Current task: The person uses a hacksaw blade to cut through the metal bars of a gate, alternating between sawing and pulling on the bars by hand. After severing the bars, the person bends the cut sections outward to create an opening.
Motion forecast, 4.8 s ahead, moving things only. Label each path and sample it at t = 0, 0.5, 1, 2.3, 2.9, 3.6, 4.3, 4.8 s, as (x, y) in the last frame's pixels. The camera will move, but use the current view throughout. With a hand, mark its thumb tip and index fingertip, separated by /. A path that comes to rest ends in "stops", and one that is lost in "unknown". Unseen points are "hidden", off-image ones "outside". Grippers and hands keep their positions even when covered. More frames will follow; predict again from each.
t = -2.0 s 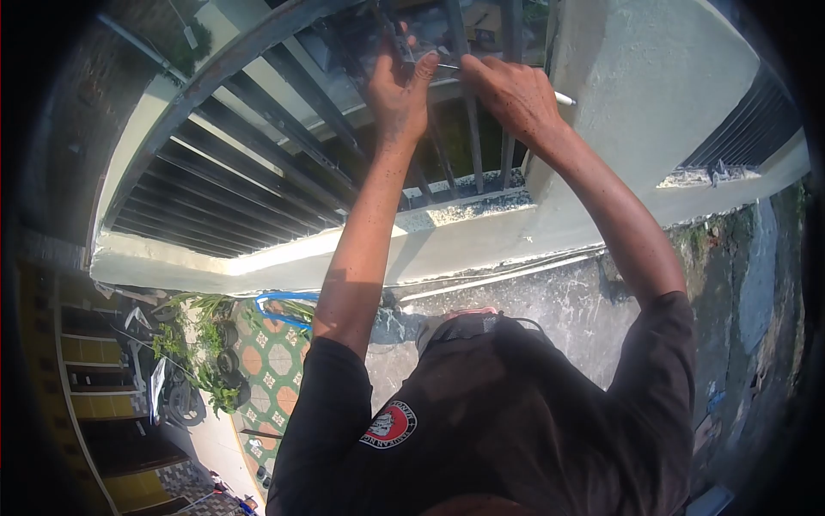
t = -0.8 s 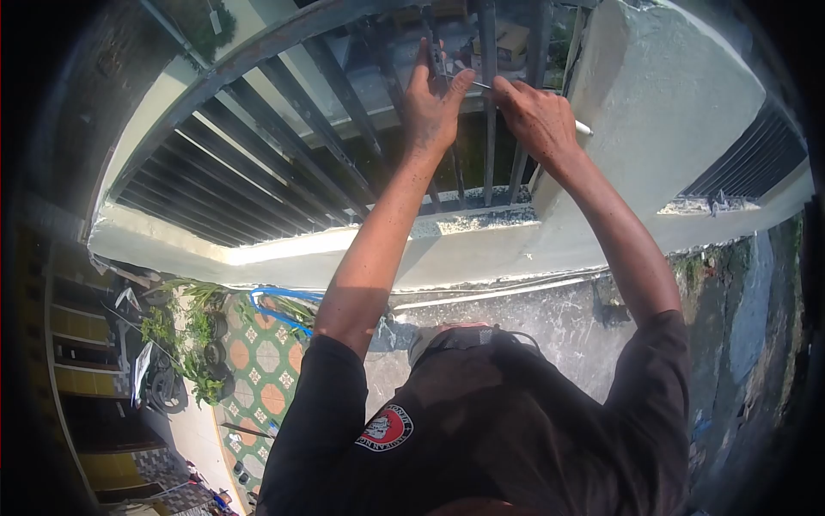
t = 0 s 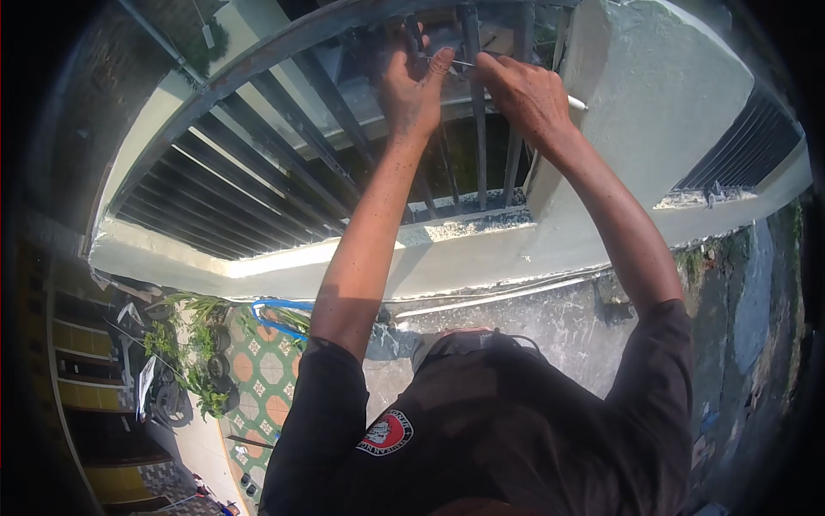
thin metal blade with white handle: (516, 81) (516, 95) (517, 124) (519, 144) (518, 150) (514, 138) (456, 159) (417, 159)
left hand: (454, 57)/(421, 34) (456, 70)/(430, 46) (462, 106)/(435, 81) (465, 126)/(436, 103) (466, 134)/(441, 117) (459, 125)/(431, 107) (433, 100)/(404, 78) (441, 58)/(430, 50)
right hand: (476, 80)/(486, 70) (478, 92)/(482, 82) (489, 126)/(489, 116) (491, 142)/(493, 136) (489, 150)/(491, 142) (483, 138)/(490, 132) (452, 160)/(453, 147) (419, 159)/(432, 138)

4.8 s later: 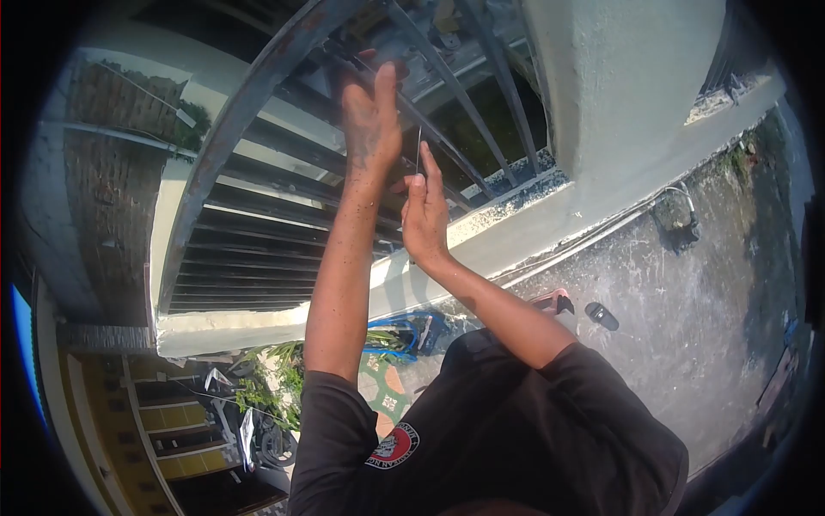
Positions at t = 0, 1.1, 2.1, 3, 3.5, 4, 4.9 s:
right hand: (418, 174)/(425, 145) (406, 171)/(419, 142) (412, 173)/(429, 147) (414, 179)/(436, 157) (426, 188)/(437, 168) (411, 178)/(430, 155) (416, 180)/(436, 155)

